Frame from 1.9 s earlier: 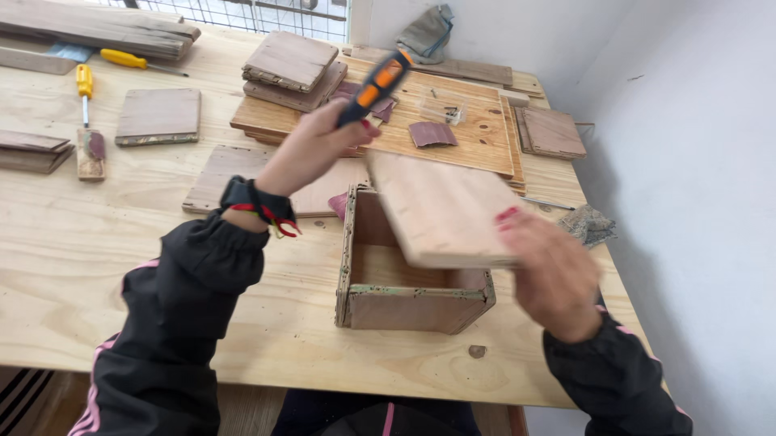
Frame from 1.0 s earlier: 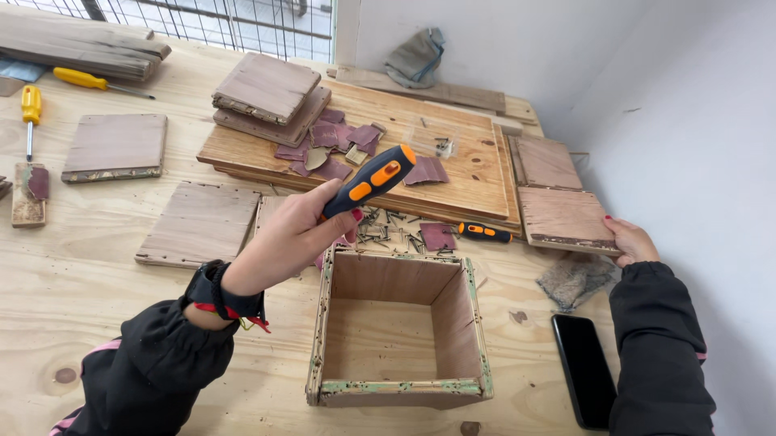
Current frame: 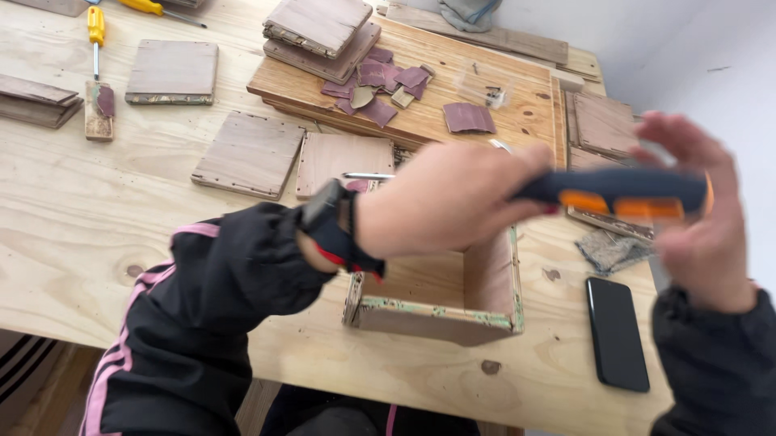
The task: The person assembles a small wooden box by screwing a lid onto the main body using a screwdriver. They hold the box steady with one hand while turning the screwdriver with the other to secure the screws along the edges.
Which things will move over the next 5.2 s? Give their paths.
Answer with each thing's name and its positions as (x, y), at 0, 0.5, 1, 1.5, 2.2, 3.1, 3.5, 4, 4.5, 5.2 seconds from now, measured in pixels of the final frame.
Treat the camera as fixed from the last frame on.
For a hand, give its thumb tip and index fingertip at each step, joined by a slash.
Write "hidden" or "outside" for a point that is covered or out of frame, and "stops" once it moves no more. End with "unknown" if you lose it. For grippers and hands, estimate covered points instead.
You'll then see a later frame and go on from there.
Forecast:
large black and orange screwdriver: (527, 188) (750, 302) outside (693, 157) (459, 28) (455, 31) (454, 31) (455, 37) (462, 39) (462, 31)
open wooden box: (434, 276) (437, 261) (441, 255) (463, 268) stops
left hand: (553, 213)/(527, 181) (488, 359)/(456, 313) (401, 182)/(380, 218) (398, 177)/(392, 217) (426, 122)/(437, 139) (426, 127)/(434, 144) (431, 123)/(438, 142) (434, 131)/(433, 134) (435, 119)/(435, 147) (431, 115)/(432, 140)
right hand: (661, 223)/(670, 121) outside outside outside outside outside outside outside outside outside

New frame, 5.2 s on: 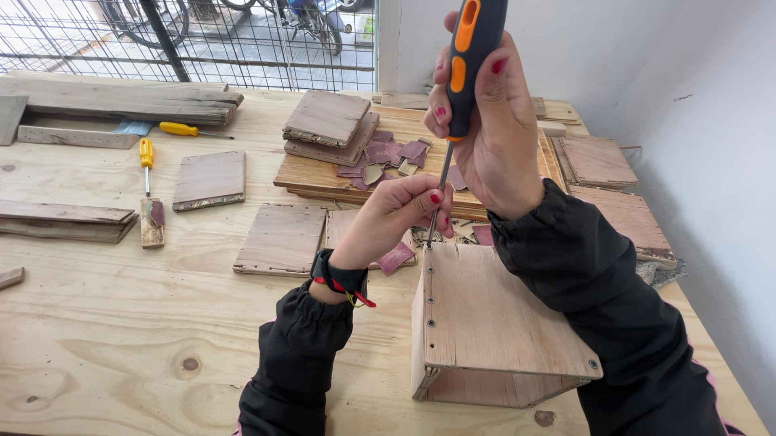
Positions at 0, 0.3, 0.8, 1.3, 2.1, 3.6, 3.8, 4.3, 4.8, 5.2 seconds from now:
large black and orange screwdriver: (457, 132) (457, 133) (442, 138) (443, 137) (449, 139) (440, 154) (441, 142) (436, 146) (433, 138) (433, 139)
left hand: (442, 194)/(446, 212) (443, 193)/(449, 211) (442, 200)/(454, 208) (444, 201)/(453, 202) (445, 202)/(454, 214) (442, 185)/(454, 193) (433, 186)/(460, 189) (442, 196)/(438, 195) (446, 195)/(441, 191) (449, 198)/(443, 198)
right hand: (496, 55)/(454, 22) (494, 56)/(450, 24) (461, 81)/(430, 36) (463, 83)/(436, 47) (443, 105)/(445, 60) (434, 125)/(430, 98) (469, 88)/(427, 65) (460, 97)/(413, 66) (453, 93)/(409, 66) (445, 110)/(413, 72)

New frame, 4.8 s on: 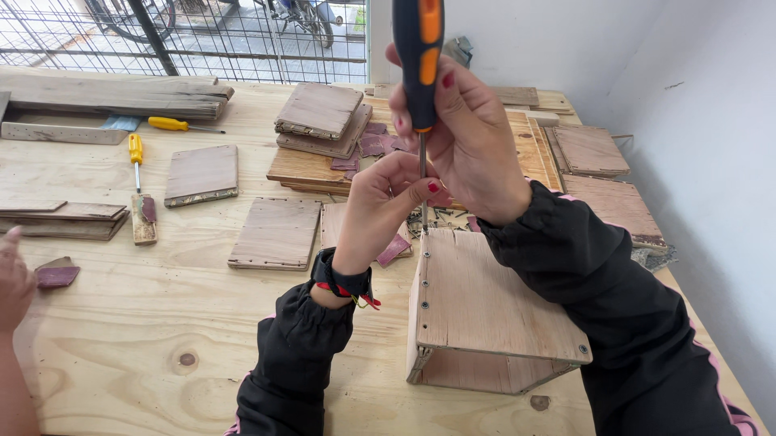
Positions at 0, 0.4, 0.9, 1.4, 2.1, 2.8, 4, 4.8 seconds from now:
large black and orange screwdriver: (422, 125) (422, 126) (410, 122) (408, 121) (398, 112) (401, 124) (341, 118) (426, 146)
small metal screw: (424, 230) (426, 230) (425, 230) (426, 228) (423, 227) (430, 223) (485, 174) hidden
left hand: (437, 184)/(431, 180) (440, 186)/(433, 187) (435, 187)/(407, 194) (431, 186)/(431, 195) (436, 193)/(397, 198) (424, 182)/(441, 191) (411, 170)/(412, 173) (436, 211)/(435, 221)
right hand: (440, 77)/(396, 51) (432, 95)/(400, 57) (425, 88)/(388, 68) (422, 93)/(394, 58) (395, 116)/(393, 68) (410, 94)/(392, 69) (487, 173)/(490, 173) (394, 93)/(424, 20)

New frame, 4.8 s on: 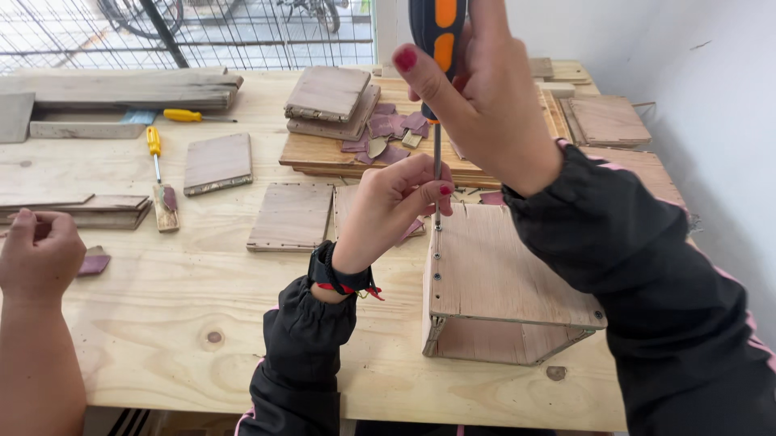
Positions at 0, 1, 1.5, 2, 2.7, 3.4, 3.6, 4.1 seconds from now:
large black and orange screwdriver: (436, 115) (451, 103) (445, 107) (438, 106) (448, 105) (443, 105) stops
left hand: (448, 183)/(448, 194) (444, 174)/(458, 183) (449, 178)/(449, 182) (453, 183)/(453, 175) (445, 172)/(464, 177) (448, 183)/(455, 185) (458, 187)/(437, 193) (457, 198)/(435, 194)
right hand: (401, 59)/outside (463, 26)/(455, 28) (425, 64)/(451, 21) (445, 57)/(416, 27) (472, 49)/(420, 25) (459, 62)/(412, 44) (428, 85)/(429, 49) (432, 98)/(442, 55)

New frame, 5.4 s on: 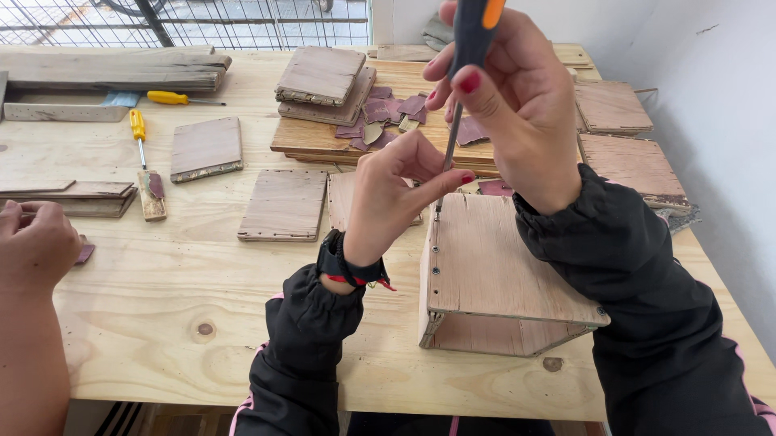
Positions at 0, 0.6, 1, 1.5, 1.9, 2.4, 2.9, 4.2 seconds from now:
large black and orange screwdriver: (463, 82) (472, 90) (474, 91) (388, 52) (332, 48) (349, 51) (412, 80) (471, 91)
small metal screw: (436, 216) (435, 219) (437, 218) (433, 219) (457, 197) (483, 174) (506, 155) hidden
small metal screw: (435, 249) (435, 249) (435, 249) (435, 249) (435, 249) (435, 249) (435, 249) (407, 256)
left hand: (473, 177)/(436, 179) (458, 178)/(476, 172) (472, 189)/(454, 183) (426, 160)/(416, 155) (401, 145)/(401, 145) (404, 146)/(402, 149) (437, 189)/(439, 186) (444, 210)/(452, 221)
right hand: (461, 76)/(450, 19) (496, 62)/(457, 26) (488, 72)/(453, 26) (438, 221)/(443, 198) (432, 209)/(432, 222) (448, 203)/(449, 228) (508, 150)/(510, 151) (439, 52)/outside

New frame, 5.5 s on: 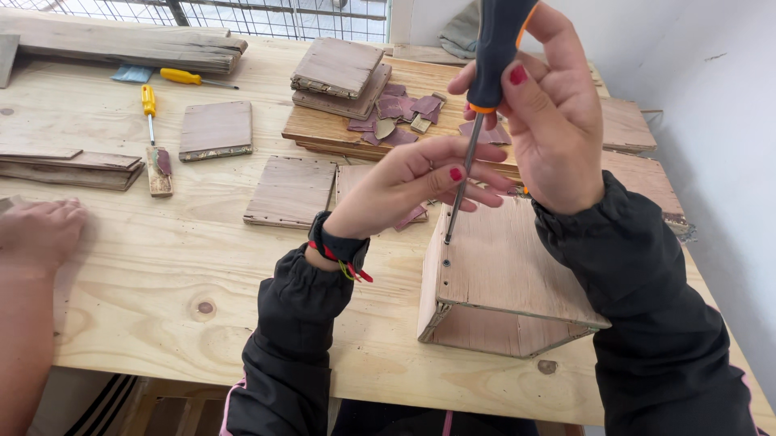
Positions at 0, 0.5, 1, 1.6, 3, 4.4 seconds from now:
large black and orange screwdriver: (484, 103) (499, 103) (501, 100) (503, 104) (510, 101) (382, 30)
left hand: (465, 167)/(503, 153) (469, 188)/(503, 196) (478, 194)/(501, 202) (485, 196)/(481, 199) (492, 206)/(484, 192) (443, 139)/(443, 136)
right hand: (514, 66)/(507, 9) (496, 97)/(475, 36) (503, 96)/(477, 37) (510, 93)/(469, 67) (510, 88)/(474, 73) (443, 220)/(440, 235)

